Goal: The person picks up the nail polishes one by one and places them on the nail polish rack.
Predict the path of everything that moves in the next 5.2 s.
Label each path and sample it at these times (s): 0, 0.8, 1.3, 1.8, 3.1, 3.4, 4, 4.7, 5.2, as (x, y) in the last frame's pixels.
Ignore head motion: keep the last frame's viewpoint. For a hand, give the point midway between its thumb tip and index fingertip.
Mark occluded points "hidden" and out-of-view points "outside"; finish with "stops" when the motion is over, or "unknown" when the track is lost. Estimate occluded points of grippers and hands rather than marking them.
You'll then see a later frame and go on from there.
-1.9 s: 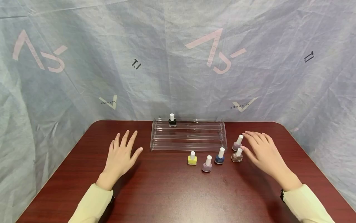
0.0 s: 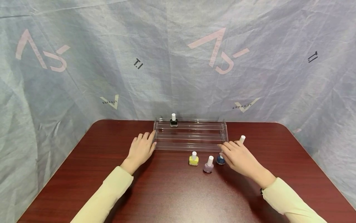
dark blue nail polish bottle: (221, 158) (221, 158) (222, 158) (221, 158) (217, 140) (216, 137) (215, 130) (212, 124) (209, 121)
right hand: (221, 151) (222, 154) (223, 155) (223, 154) (217, 136) (216, 132) (216, 124) (212, 119) (210, 115)

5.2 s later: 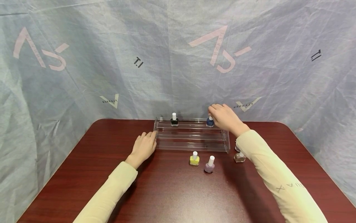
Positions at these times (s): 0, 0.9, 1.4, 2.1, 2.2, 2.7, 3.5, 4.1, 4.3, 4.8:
right hand: (211, 115) (206, 113) (206, 116) (206, 117) (206, 117) (204, 115) (205, 115) (207, 125) (208, 129) (209, 138)

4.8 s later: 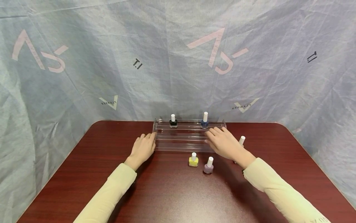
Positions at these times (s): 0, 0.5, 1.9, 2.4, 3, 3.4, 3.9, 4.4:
lavender nail polish bottle: (209, 167) (209, 167) (209, 167) (209, 167) (208, 167) (209, 167) (209, 164) (208, 159)
right hand: (207, 139) (208, 146) (207, 159) (207, 162) (208, 162) (209, 163) (209, 159) (209, 154)

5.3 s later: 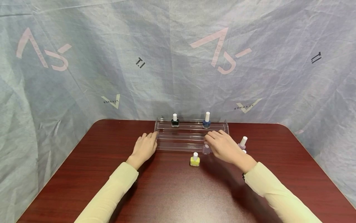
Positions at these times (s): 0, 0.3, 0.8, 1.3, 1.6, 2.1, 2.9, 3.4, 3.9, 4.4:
lavender nail polish bottle: (206, 148) (204, 145) (198, 141) (190, 139) (186, 137) (181, 133) (176, 129) (174, 131) stops
right hand: (208, 142) (205, 139) (198, 135) (190, 132) (186, 131) (181, 127) (175, 123) (172, 125) stops

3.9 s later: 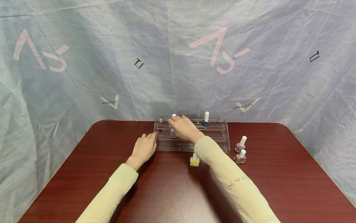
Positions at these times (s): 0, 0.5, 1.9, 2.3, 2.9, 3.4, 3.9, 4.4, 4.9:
right hand: (172, 126) (172, 127) (170, 125) (173, 123) (179, 127) (183, 135) (188, 145) (191, 153) (193, 158)

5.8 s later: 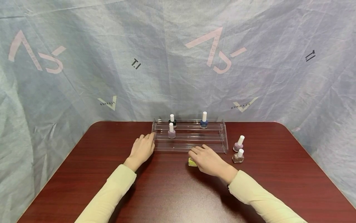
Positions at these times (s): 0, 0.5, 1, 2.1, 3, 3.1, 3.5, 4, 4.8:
yellow nail polish bottle: (192, 161) (193, 160) (195, 156) (201, 140) (203, 130) (204, 130) (204, 131) (204, 133) (203, 134)
right hand: (192, 159) (193, 157) (196, 152) (202, 137) (205, 127) (205, 127) (206, 127) (205, 129) (205, 131)

